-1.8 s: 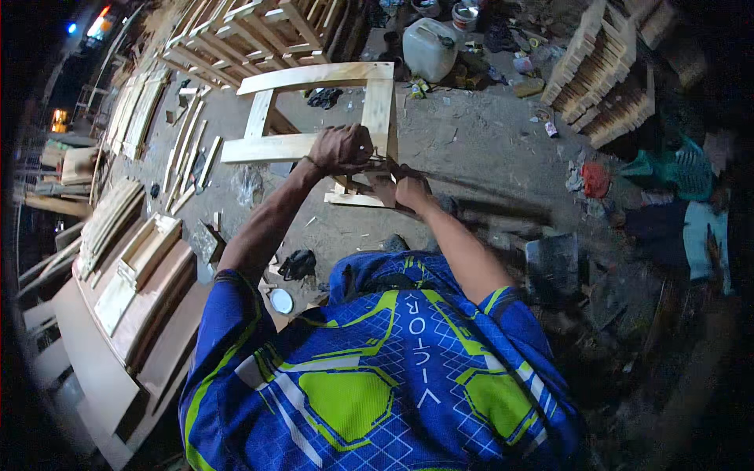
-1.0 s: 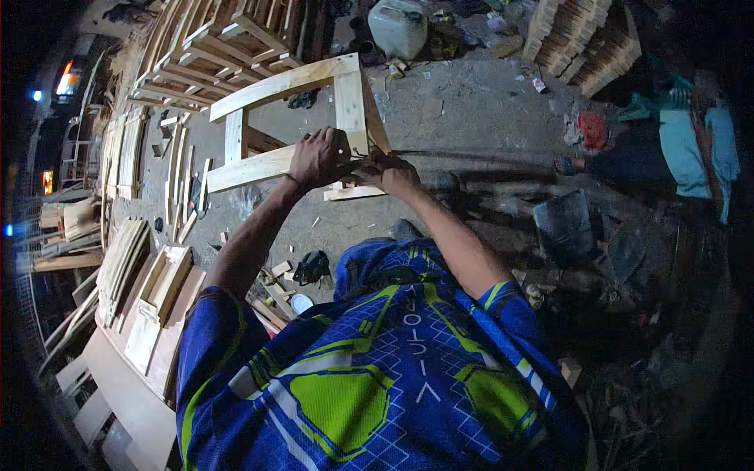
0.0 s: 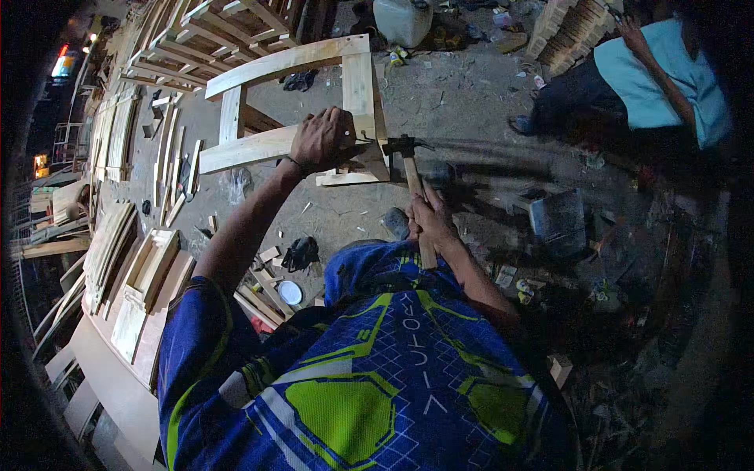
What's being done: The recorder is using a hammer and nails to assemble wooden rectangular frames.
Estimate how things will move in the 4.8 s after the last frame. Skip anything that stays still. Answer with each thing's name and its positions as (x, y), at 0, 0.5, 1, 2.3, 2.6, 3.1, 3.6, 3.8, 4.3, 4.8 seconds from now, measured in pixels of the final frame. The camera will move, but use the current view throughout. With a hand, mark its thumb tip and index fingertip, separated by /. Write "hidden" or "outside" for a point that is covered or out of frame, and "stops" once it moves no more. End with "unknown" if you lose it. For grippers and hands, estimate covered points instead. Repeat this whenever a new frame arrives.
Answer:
claw hammer with wooden handle: (415, 186) (424, 180) (430, 156) (558, 201) (517, 107) (446, 166) (412, 192) (394, 179) (393, 209) (411, 175)
wooden frame with curved rails: (295, 112) (295, 114) (298, 112) (306, 107) stops
left hand: (361, 147)/(342, 118) (360, 147)/(340, 115) (361, 148)/(342, 115) (362, 151)/(342, 112) (360, 153)/(342, 111) (359, 149)/(342, 107) (349, 147)/(329, 117) (348, 146)/(331, 117) (346, 145)/(329, 114) (347, 138)/(328, 114)
right hand: (413, 195)/(413, 182) (421, 191)/(423, 174) (428, 191)/(440, 175) (517, 207)/(512, 184) (482, 175)/(491, 158) (440, 196)/(454, 191) (426, 194)/(417, 177) (409, 184)/(407, 171) (404, 198)/(396, 190) (435, 189)/(437, 177)

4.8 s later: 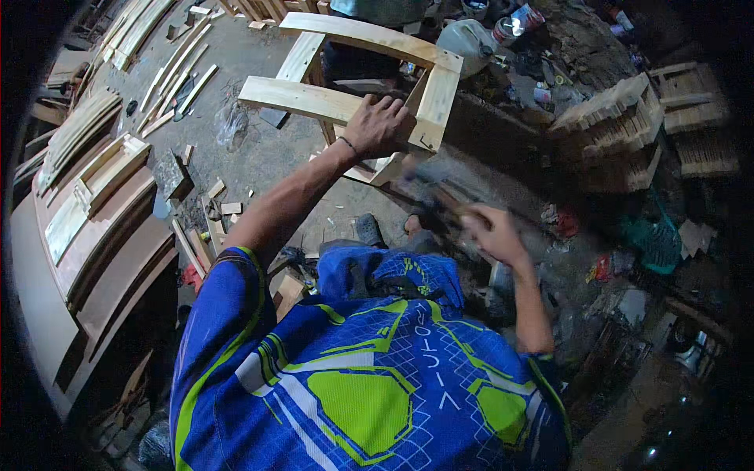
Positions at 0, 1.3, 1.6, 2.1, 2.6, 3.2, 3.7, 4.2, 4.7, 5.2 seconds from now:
claw hammer with wooden handle: (450, 200) (541, 163) (608, 247) (489, 149) (407, 80) (372, 91) (312, 158) (291, 208) (303, 225) (309, 218)
wooden frame with curved rails: (356, 85) (352, 85) (348, 88) (340, 74) stops
small bunch of nails: hidden hidden hidden hidden hidden hidden hidden hidden (298, 409) (313, 423)
left hand: (403, 140)/(401, 112) (395, 104)/(376, 57) (373, 82)/(355, 52) (351, 116)/(342, 110) (355, 298)/(355, 296) (324, 420)/(324, 418) (327, 402)/(325, 405) (308, 397)/(303, 397) (296, 406)/(296, 407) (311, 424)/(309, 420)
right hand: (468, 222)/(468, 212) (538, 216)/(535, 214) (574, 227)/(572, 200) (485, 179)/(489, 171) (430, 108)/(424, 92) (395, 122)/(394, 106) (343, 187)/(347, 165) (319, 221)/(313, 207) (332, 231)/(329, 224) (338, 225)/(335, 213)

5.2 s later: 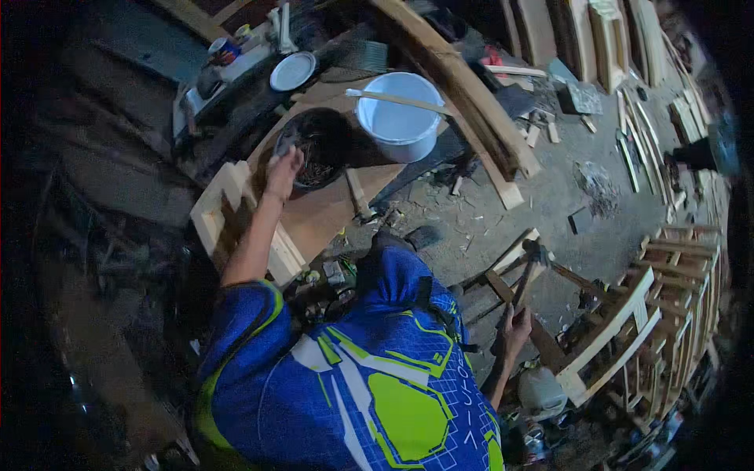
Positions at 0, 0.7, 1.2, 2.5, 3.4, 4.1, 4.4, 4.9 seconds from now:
claw hammer with wooden handle: (524, 283) (504, 348) (508, 372) (484, 375) outside (480, 393) (500, 397) (543, 404)
wooden frame with curved rails: (583, 318) (583, 318) (583, 318) (582, 302) (578, 302) (582, 297) (579, 283) (573, 277)
small bunch of nails: (295, 153) (544, 264) (551, 335) (546, 346) (555, 344) (563, 369) (576, 378) (570, 375)
left hand: (296, 151)/(300, 149) (533, 272)/(537, 270) (553, 327)/(554, 331) (540, 334)/(543, 340) (559, 334)/(560, 336) (560, 365)/(566, 362) (568, 375)/(577, 374) (567, 371)/(571, 368)
right hand: (510, 306)/(516, 304) (485, 352)/(491, 354) (493, 365)/(488, 369) (472, 365)/(462, 364) (495, 448)/(496, 447) (475, 384)/(467, 380) (491, 390)/(481, 388) (534, 404)/(529, 404)

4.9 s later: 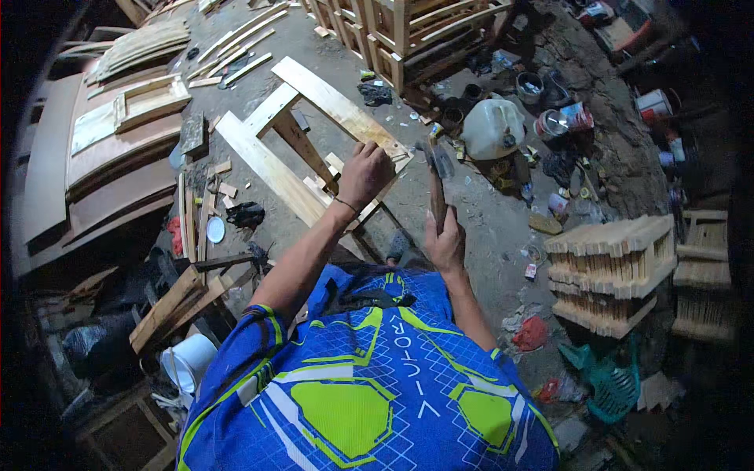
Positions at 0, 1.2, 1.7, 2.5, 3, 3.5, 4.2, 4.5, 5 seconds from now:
claw hammer with wooden handle: (437, 194) (617, 207) (458, 207) (469, 166) (644, 181) (482, 165) (369, 119) (306, 124) (297, 133)
wooden frame with curved rails: (316, 153) (314, 150) (310, 146) (309, 148) (309, 146) (314, 143) (310, 169) (305, 177) (305, 181)
small bunch of nails: (396, 159) (394, 160) (383, 159) (383, 153) (382, 156) (377, 145) (260, 145) (252, 163) (255, 167)
left hand: (390, 166)/(383, 162) (389, 168)/(380, 164) (381, 165)/(373, 161) (377, 164)/(370, 161) (375, 164)/(370, 160) (373, 149)/(366, 148) (257, 155)/(254, 152) (252, 172)/(250, 171) (258, 171)/(255, 173)
right hand: (431, 214)/(439, 214) (604, 215)/(592, 186) (449, 227)/(454, 231) (451, 197)/(459, 190) (623, 183)/(604, 157) (464, 193)/(469, 193) (393, 139)/(391, 132) (330, 132)/(336, 123) (321, 140)/(325, 131)

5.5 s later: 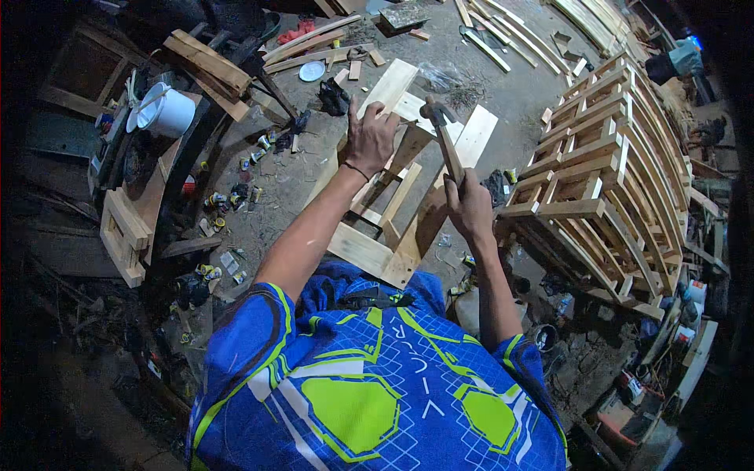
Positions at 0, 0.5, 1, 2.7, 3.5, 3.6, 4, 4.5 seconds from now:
claw hammer with wooden handle: (448, 151) (637, 227) (556, 139) (630, 206) (632, 275) (519, 181) (491, 167) (244, 198)
left hand: (399, 126)/(393, 125) (387, 127)/(390, 127) (389, 127)/(388, 127) (408, 127)/(400, 126) (408, 130)/(401, 128) (408, 131)/(401, 129) (431, 143)/(432, 150) (215, 183)/(227, 173)
right hand: (449, 182)/(462, 182) (592, 217)/(577, 178) (547, 199)/(547, 180) (546, 227)/(556, 205) (562, 238)/(560, 209) (488, 214)/(495, 206) (473, 203)/(476, 195) (371, 206)/(368, 194)

